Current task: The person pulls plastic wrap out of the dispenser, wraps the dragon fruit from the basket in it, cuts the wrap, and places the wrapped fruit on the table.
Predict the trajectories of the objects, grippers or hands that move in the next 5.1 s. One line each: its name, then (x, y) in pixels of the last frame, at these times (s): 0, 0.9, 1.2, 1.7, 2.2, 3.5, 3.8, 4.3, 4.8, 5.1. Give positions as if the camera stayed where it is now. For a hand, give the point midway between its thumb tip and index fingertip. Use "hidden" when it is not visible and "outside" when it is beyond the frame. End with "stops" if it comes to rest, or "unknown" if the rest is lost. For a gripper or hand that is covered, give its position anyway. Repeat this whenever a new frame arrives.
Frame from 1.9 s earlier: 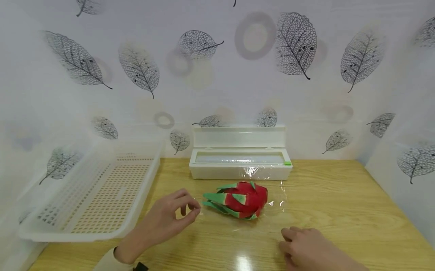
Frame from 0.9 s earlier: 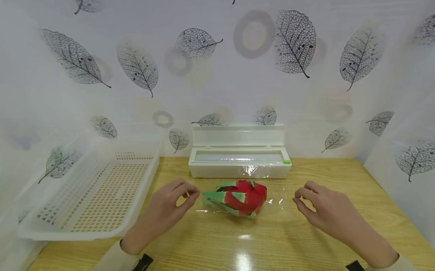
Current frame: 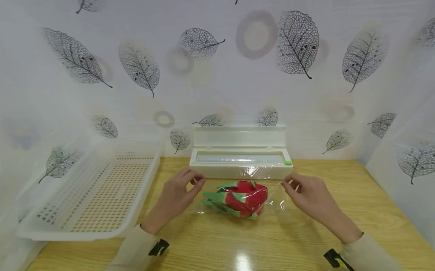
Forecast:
left hand: (204, 182) (208, 187) (210, 182) (211, 183) (206, 180) (212, 182) (206, 175) (216, 166) (215, 169) (213, 171)
right hand: (283, 186) (283, 192) (281, 187) (270, 180) (267, 181) (269, 188) (276, 182) (297, 168) (287, 162) (287, 166)

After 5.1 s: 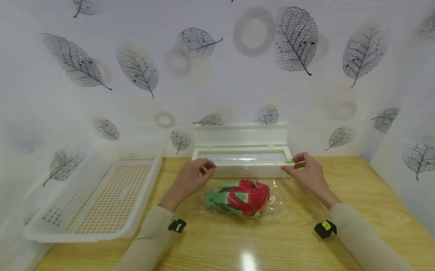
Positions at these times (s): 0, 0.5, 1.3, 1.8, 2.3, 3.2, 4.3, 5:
green slide cutter of the wrap dispenser: (289, 160) (287, 160) (286, 161) (284, 160) (280, 160) stops
left hand: (214, 170) (214, 173) (214, 171) (214, 171) (214, 171) (247, 156) (272, 164) (271, 164)

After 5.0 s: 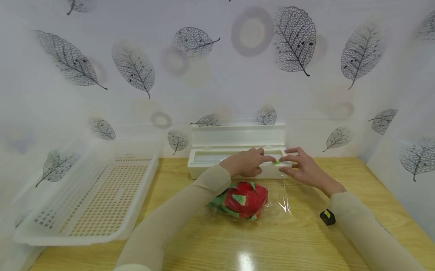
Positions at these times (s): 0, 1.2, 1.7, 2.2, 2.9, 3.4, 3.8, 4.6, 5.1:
green slide cutter of the wrap dispenser: (277, 161) (276, 162) (272, 162) (268, 162) stops

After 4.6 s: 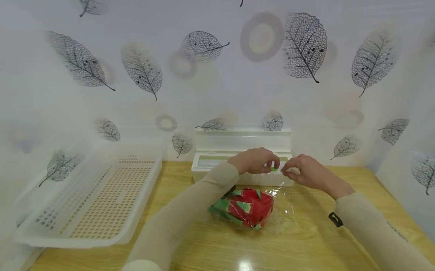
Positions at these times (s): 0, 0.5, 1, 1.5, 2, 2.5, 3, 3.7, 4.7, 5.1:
green slide cutter of the wrap dispenser: (273, 169) (273, 170) (272, 169) (268, 170) (266, 170) (263, 169) (261, 169) (258, 168) stops
left hand: (274, 171) (273, 170) (271, 171) (268, 171) (266, 171) (263, 172) (261, 172) (259, 171) stops

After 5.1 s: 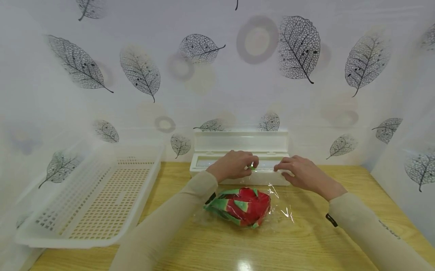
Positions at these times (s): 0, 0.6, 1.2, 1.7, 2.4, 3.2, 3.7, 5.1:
green slide cutter of the wrap dispenser: (252, 168) (251, 168) (250, 168) (248, 167) (247, 168) (245, 168) (243, 168) (241, 168)
left hand: (253, 171) (252, 171) (252, 170) (250, 171) (250, 172) (248, 171) (246, 171) (243, 171)

